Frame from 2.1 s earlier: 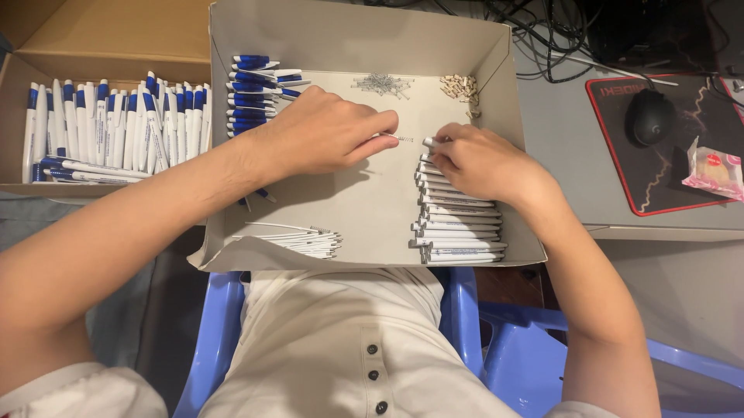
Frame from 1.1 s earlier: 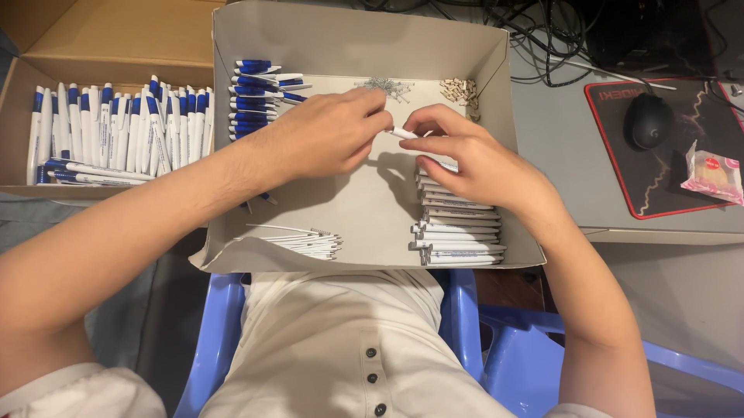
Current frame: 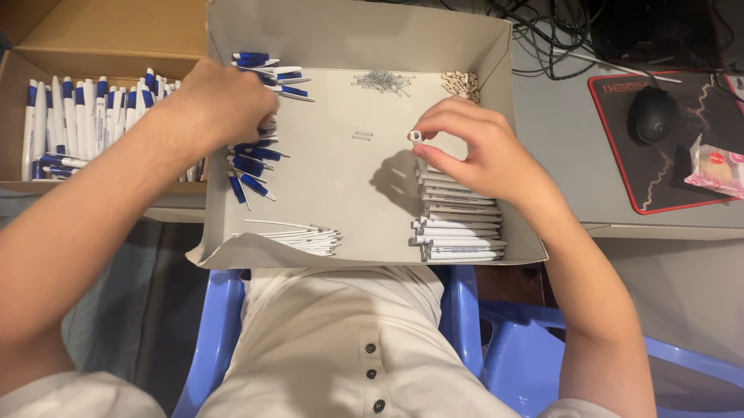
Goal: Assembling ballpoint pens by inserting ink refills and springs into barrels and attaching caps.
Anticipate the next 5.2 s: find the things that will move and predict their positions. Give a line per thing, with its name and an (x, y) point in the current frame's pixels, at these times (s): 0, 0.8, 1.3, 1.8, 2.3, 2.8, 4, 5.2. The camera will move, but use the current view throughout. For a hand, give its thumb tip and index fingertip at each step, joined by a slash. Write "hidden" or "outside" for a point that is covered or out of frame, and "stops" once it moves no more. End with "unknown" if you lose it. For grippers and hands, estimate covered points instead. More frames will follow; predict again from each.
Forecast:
white pen barrel: (415, 138) (394, 175) (399, 171) (398, 168) (363, 173) stops
blue pen cap with white clip: hidden (330, 139) (371, 152) (375, 151) (338, 146) (336, 152) stops
small cream plastic click piece: hidden hidden hidden hidden hidden hidden (406, 100) (362, 158)
left hand: (243, 121)/(248, 130) (329, 146)/(342, 138) (389, 178)/(387, 157) (389, 173)/(389, 164) (360, 165)/(359, 156) (360, 171)/(360, 161) (364, 176)/(364, 165) (359, 173)/(357, 166)
right hand: (415, 147)/(418, 140) (409, 172)/(395, 164) (403, 175)/(396, 176) (407, 176)/(403, 174) (463, 85)/(453, 96) (481, 69)/(475, 72) (411, 102)/(408, 99) (371, 156)/(363, 158)

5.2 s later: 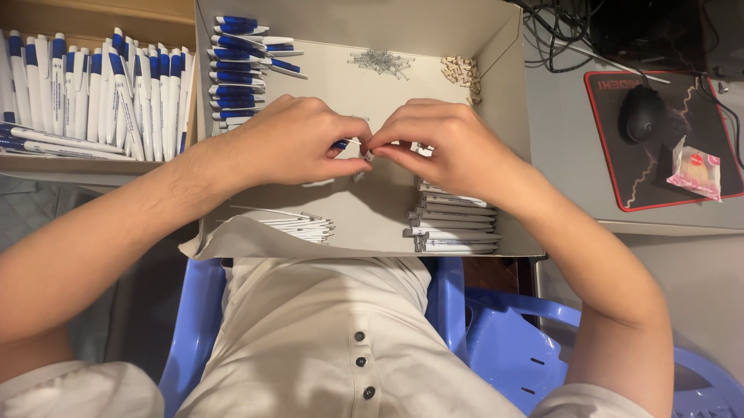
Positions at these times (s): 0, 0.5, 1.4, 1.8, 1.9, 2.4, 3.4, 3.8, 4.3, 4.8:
white pen barrel: (364, 164) (367, 164) (364, 168) (363, 170) (363, 170) (382, 137) (394, 119) (385, 126) (384, 132) (384, 136)
blue pen cap with white clip: (341, 145) (333, 114) (365, 140) (370, 154) (370, 155) (342, 118) (337, 119) (323, 128) (328, 132) (330, 137)
left hand: (360, 165)/(358, 157) (330, 131)/(340, 103) (359, 146)/(367, 138) (322, 149)/(386, 147) (325, 150)/(386, 147) (349, 136)/(348, 119) (331, 117)/(333, 124) (352, 141)/(346, 124) (354, 144)/(346, 123) (357, 145)/(350, 129)
right hand: (377, 149)/(369, 151) (374, 165)/(370, 151) (369, 169)/(373, 158) (370, 171)/(363, 160) (368, 174)/(362, 164) (380, 147)/(384, 150) (430, 126)/(427, 114) (425, 130)/(418, 121) (426, 135)/(415, 128) (426, 135)/(421, 149)

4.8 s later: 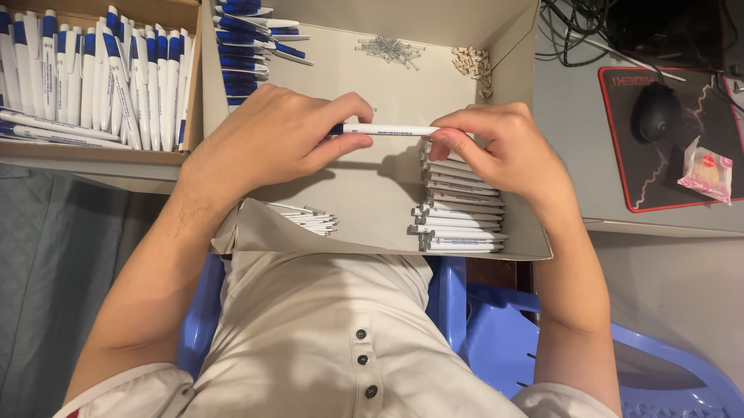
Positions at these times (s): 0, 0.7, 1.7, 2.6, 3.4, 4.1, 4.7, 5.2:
left hand: (365, 139)/(357, 121) (361, 131)/(355, 126) (360, 133)/(342, 142) (345, 140)/(355, 129) (327, 135)/(351, 125) (328, 137)/(349, 128) (328, 137)/(345, 131) (326, 138)/(340, 134)
right hand: (437, 130)/(431, 145) (432, 132)/(428, 125) (425, 146)/(423, 134) (424, 140)/(423, 146) (426, 144)/(426, 137) (425, 142)/(423, 146) (429, 138)/(427, 157) (422, 146)/(418, 147)

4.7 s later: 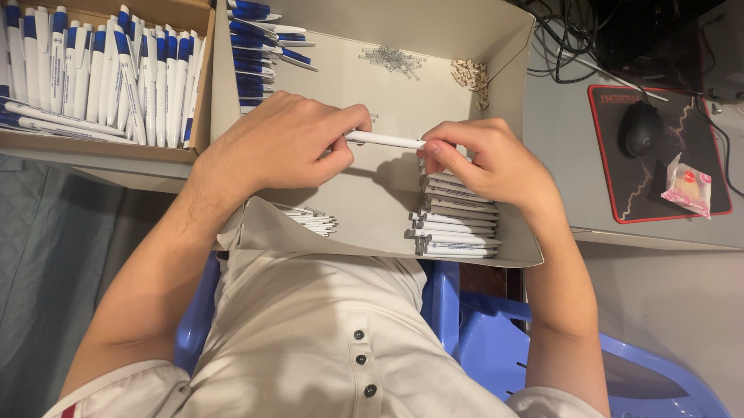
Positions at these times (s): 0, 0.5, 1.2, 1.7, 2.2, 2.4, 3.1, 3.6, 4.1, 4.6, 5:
left hand: (333, 141)/(349, 136) (331, 141)/(345, 139) (331, 144)/(345, 141) (330, 144)/(340, 141) (330, 144)/(348, 144) (330, 143)/(348, 141) (331, 142)/(345, 141) (332, 144)/(343, 143) (332, 144)/(338, 145) (335, 146)/(338, 151) (336, 147)/(342, 154)
right hand: (431, 144)/(428, 163) (423, 153)/(419, 153) (428, 148)/(428, 169) (421, 155)/(418, 161) (424, 152)/(426, 176) (422, 158)/(422, 171) (422, 161)/(421, 165) (424, 152)/(428, 176) (419, 158)/(425, 172) (420, 160)/(416, 161) (421, 151)/(423, 175)

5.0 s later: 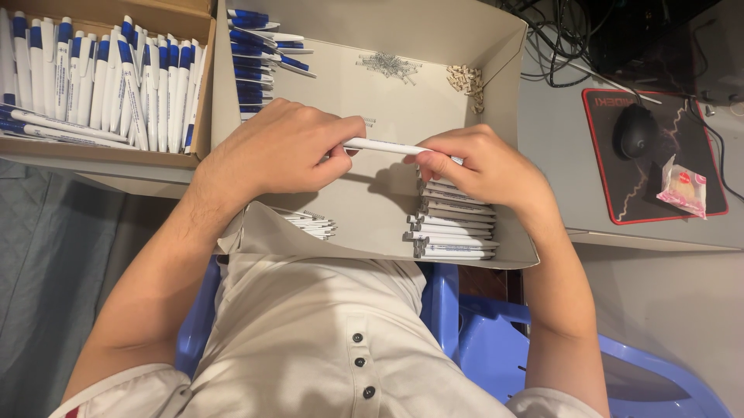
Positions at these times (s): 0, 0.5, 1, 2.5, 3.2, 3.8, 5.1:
white pen barrel: (391, 146) (392, 145) (393, 145) (391, 149) (389, 148) (316, 83) (319, 81)
blue pen cap with white clip: hidden hidden hidden hidden hidden (220, 44) (346, 40)
left hand: (333, 150)/(339, 158) (335, 150)/(339, 157) (335, 149)/(338, 159) (337, 151)/(345, 154) (350, 149)/(372, 143) (274, 60)/(257, 48) (310, 102)/(275, 115)
right hand: (417, 153)/(420, 177) (418, 159)/(408, 165) (417, 156)/(406, 161) (413, 165)/(411, 173) (422, 148)/(427, 188) (418, 160)/(421, 182) (433, 185)/(423, 191)

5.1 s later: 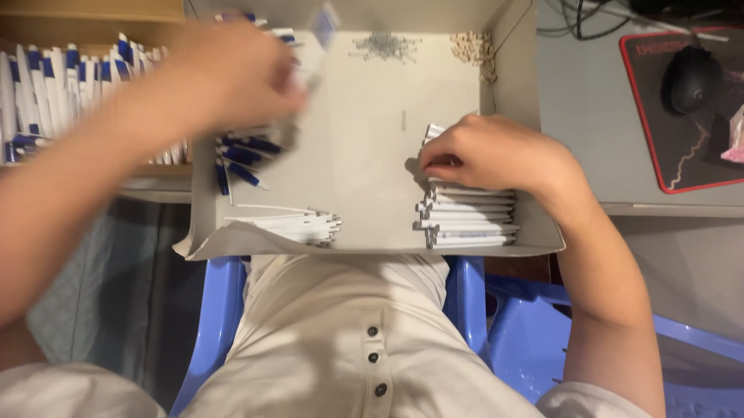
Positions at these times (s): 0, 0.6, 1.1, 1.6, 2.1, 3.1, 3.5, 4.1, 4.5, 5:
left hand: (298, 95)/(265, 113) (137, 86)/(83, 119) (263, 217)/(266, 203) (276, 219)/(270, 207) (254, 120)/(269, 132) (251, 117)/(260, 127) (270, 115)/(273, 117) (292, 190)/(291, 193) (289, 200)/(285, 199) (315, 178)/(315, 183)

